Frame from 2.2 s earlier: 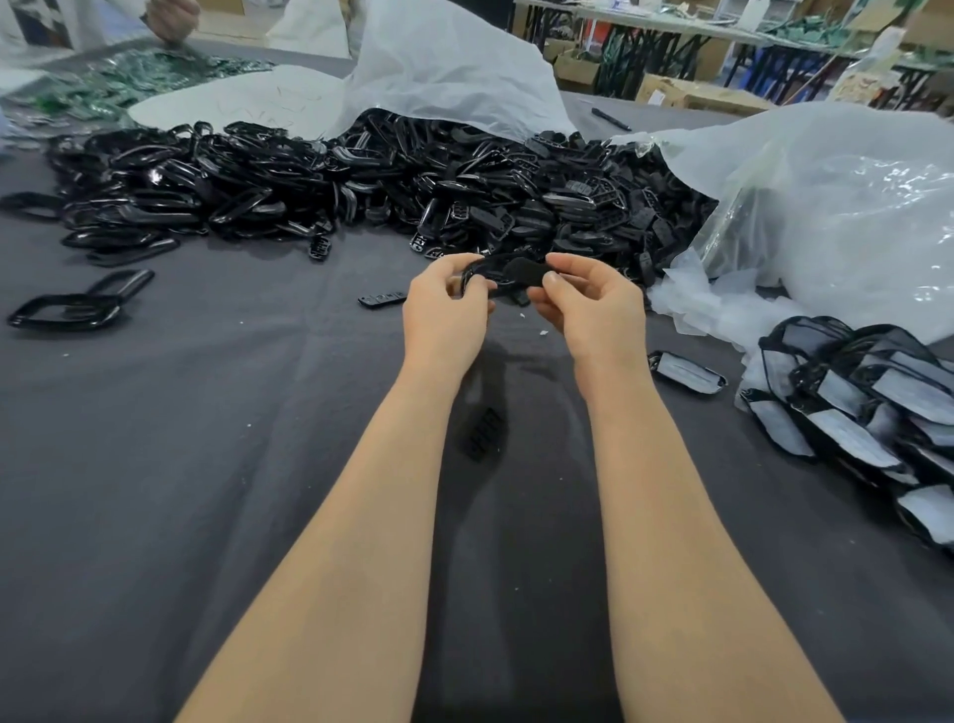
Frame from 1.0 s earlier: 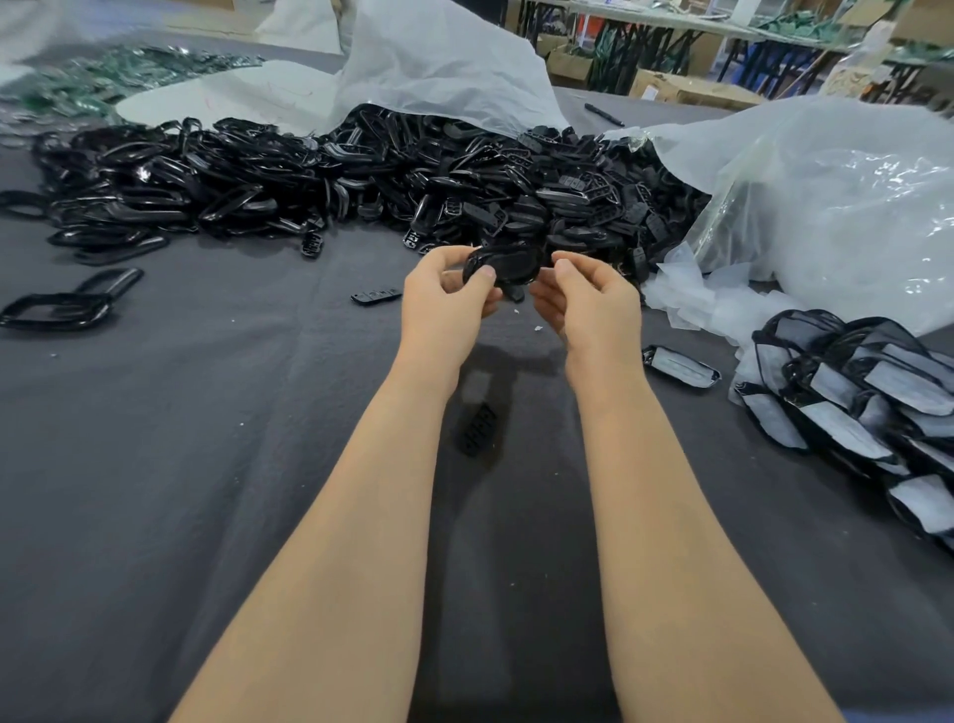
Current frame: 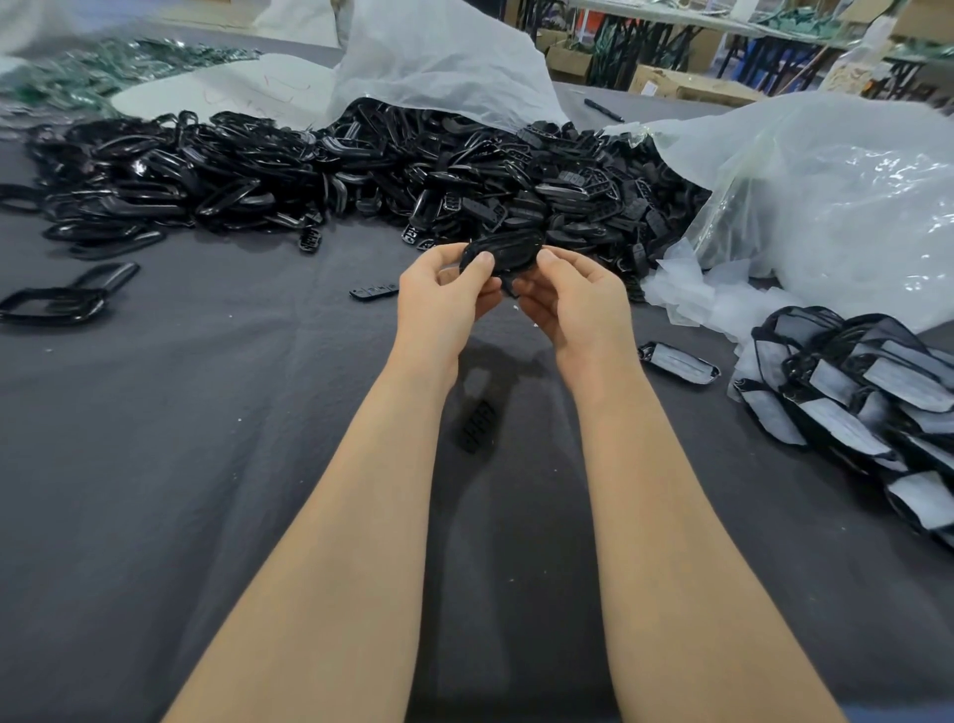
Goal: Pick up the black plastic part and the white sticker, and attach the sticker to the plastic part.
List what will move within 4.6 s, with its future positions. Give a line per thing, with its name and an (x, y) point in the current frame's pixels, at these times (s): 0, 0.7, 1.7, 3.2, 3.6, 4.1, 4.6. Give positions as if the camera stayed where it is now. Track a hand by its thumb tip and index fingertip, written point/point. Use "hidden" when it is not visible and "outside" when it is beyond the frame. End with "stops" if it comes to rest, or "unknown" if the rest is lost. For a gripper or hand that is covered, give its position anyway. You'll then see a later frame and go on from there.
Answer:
black plastic key fob shell: (501, 252) (506, 254) (512, 258) (489, 268) (490, 261) stops
black plastic button insert: (508, 250) (509, 254) (514, 258) (496, 268) stops
right hand: (539, 255)/(531, 249) (523, 265)/(507, 222) (538, 250)/(541, 248) (606, 295)/(640, 300) (611, 297)/(652, 310) (623, 306)/(658, 317) (641, 272)/(632, 271)

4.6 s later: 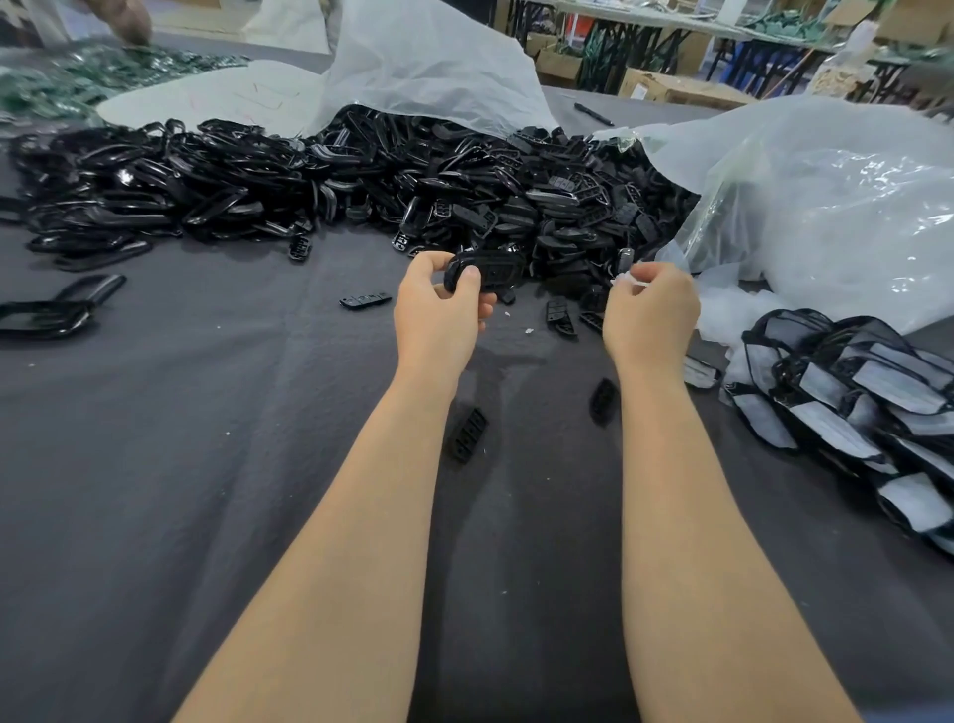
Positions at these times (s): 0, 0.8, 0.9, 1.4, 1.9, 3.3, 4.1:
translucent white sticker: (629, 280) (584, 281) (583, 283) (540, 250) (562, 252) (498, 259) (501, 258)
right hand: (632, 277)/(622, 276) (608, 279)/(602, 279) (607, 277)/(596, 280) (555, 261)/(554, 255) (551, 273)/(551, 248) (519, 253)/(517, 254) (517, 257)/(529, 250)

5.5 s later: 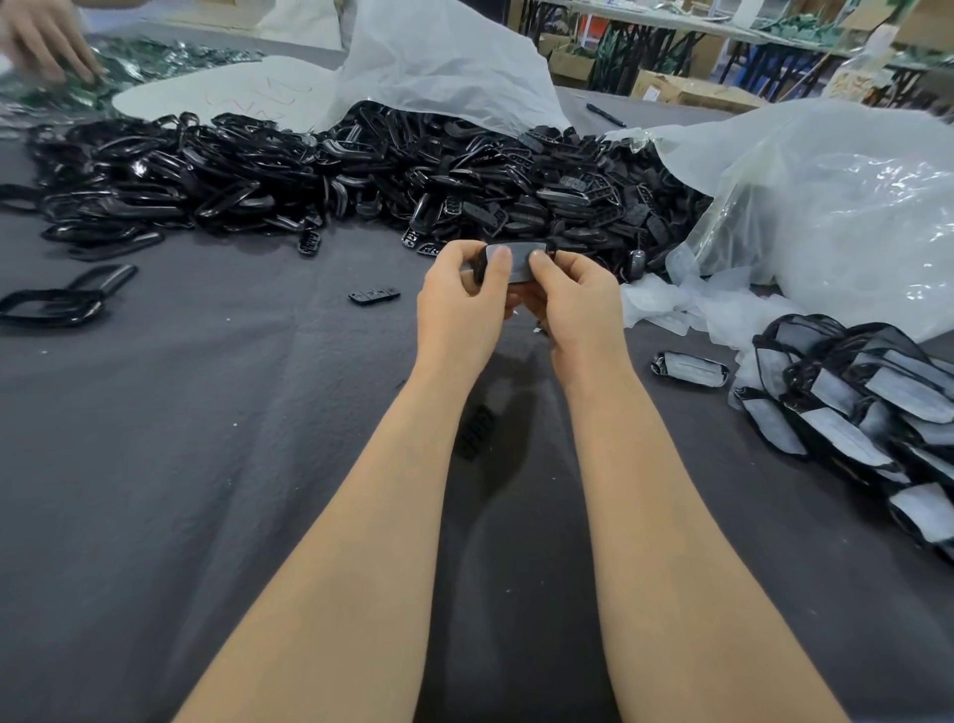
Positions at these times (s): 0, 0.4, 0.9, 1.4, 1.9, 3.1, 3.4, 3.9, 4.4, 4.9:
black plastic key fob shell: (513, 262) (509, 263) (500, 265) (509, 262) (507, 262) (512, 285) (518, 270) (507, 280) stops
translucent white sticker: (514, 262) (510, 263) (503, 264) (510, 261) (508, 260) (531, 299) (518, 270) (512, 286) stops
left hand: (495, 247)/(498, 253) (492, 265)/(490, 251) (503, 256)/(498, 254) (502, 266)/(490, 250) (492, 269)/(488, 248) (515, 279)/(518, 271) (495, 272)/(491, 256) (500, 273)/(510, 263) (488, 274)/(511, 257) (488, 273)/(506, 255)
right hand: (531, 260)/(520, 263) (528, 261)/(514, 265) (519, 262)/(504, 267) (528, 263)/(520, 258) (523, 270)/(518, 258) (517, 275)/(518, 266) (530, 263)/(526, 258) (514, 274)/(510, 264) (529, 269)/(519, 260) (531, 264)/(528, 261)

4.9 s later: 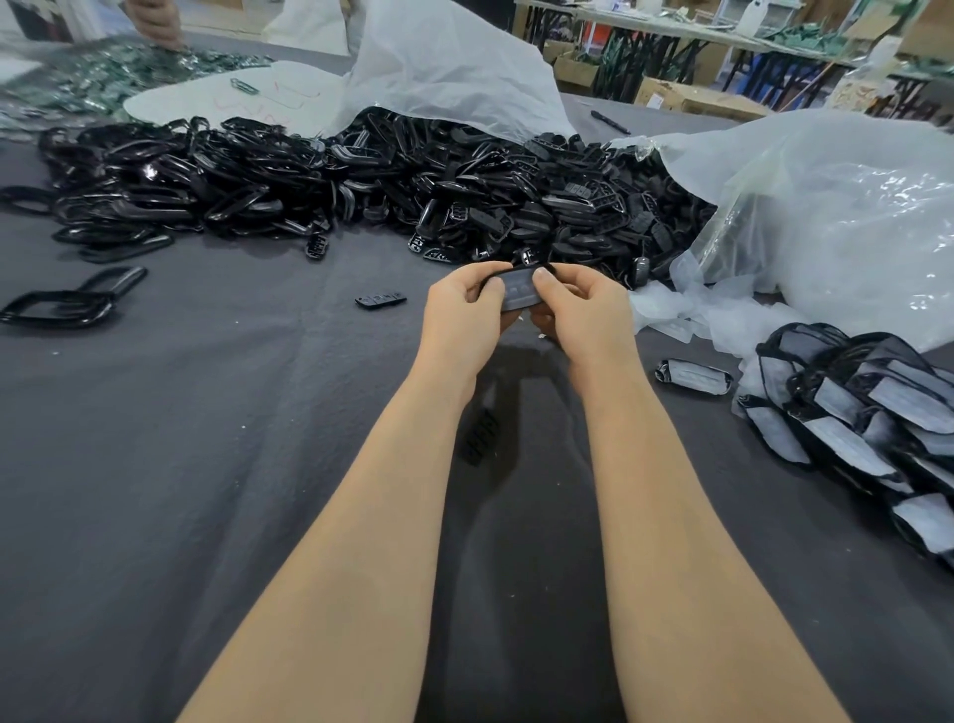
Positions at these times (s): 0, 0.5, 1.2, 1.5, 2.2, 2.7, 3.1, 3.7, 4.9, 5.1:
left hand: (494, 280)/(512, 262) (497, 280)/(495, 264) (499, 286)/(496, 265) (492, 284)/(496, 257) (485, 285)/(489, 258) (510, 295)/(510, 262) (527, 297)/(519, 282) (520, 298)/(512, 277) (505, 279)/(493, 267) (496, 278)/(493, 268)

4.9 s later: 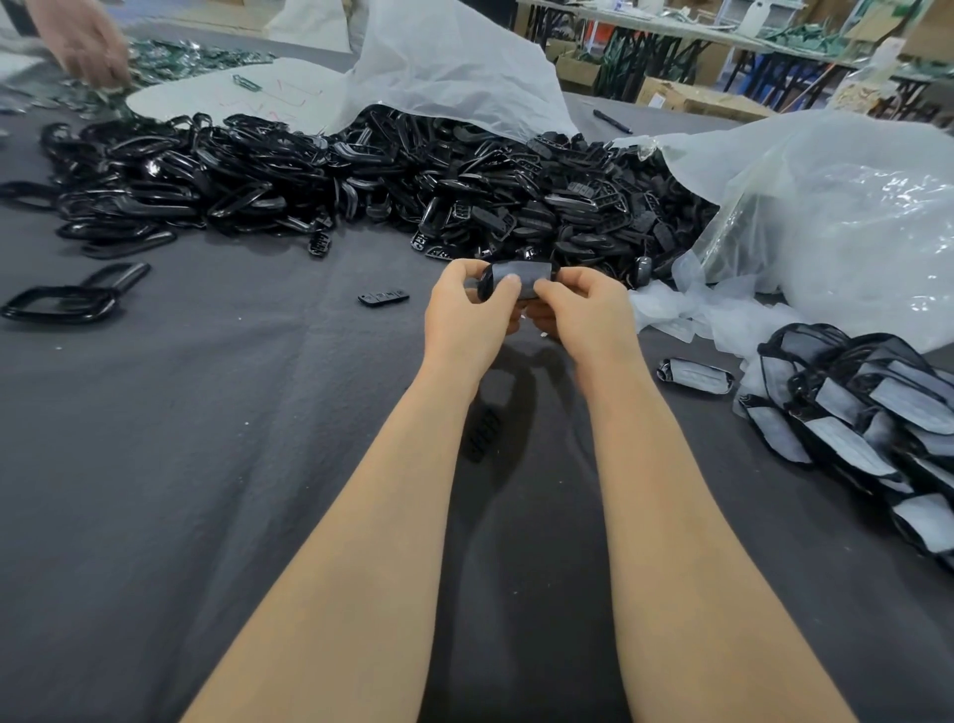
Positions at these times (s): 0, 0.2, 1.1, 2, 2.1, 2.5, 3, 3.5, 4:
translucent white sticker: (520, 279) (517, 276) (515, 286) (511, 297) (508, 294) (508, 290) (527, 281) stops
left hand: (509, 277)/(496, 265) (499, 276)/(497, 266) (496, 276)/(502, 265) (506, 285)/(506, 277) (503, 285)/(503, 278) (494, 285)/(502, 273) (504, 289)/(506, 276) stops
right hand: (537, 282)/(535, 279) (534, 278)/(529, 277) (529, 272)/(531, 268) (521, 280)/(511, 277) (516, 289)/(504, 277) (515, 295)/(510, 275) (540, 290)/(538, 271) (551, 284)/(539, 276) (547, 285)/(537, 276)

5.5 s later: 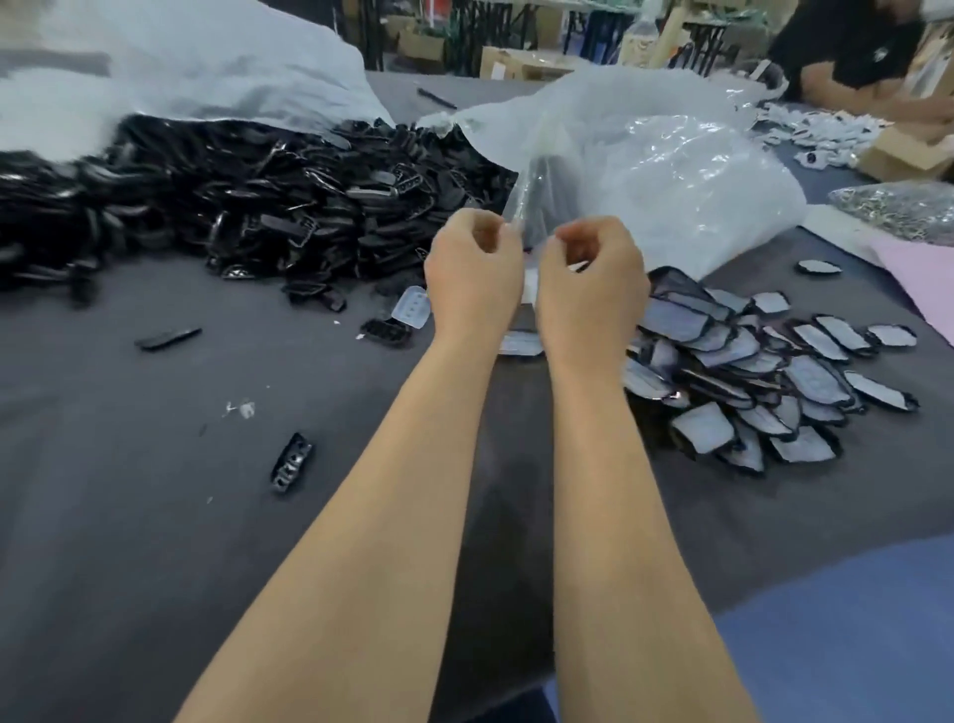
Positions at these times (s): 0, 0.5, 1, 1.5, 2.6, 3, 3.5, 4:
black plastic key fob shell: hidden hidden hidden hidden (292, 288) (216, 276) (214, 274) (237, 279)
black plastic button insert: (386, 332) (386, 332) (386, 332) (386, 332) hidden hidden hidden (341, 295)
left hand: (502, 224)/(509, 226) (38, 284)/(45, 264) outside outside (265, 268)/(267, 271) (197, 300)/(182, 295) (193, 299)/(182, 287) (205, 301)/(198, 283)
right hand: (558, 237)/(556, 231) (113, 315)/(105, 282) (69, 313)/(84, 304) (41, 324)/(47, 303) (318, 296)/(306, 269) (385, 290)/(377, 273) (313, 319)/(320, 301) (354, 307)/(355, 279)

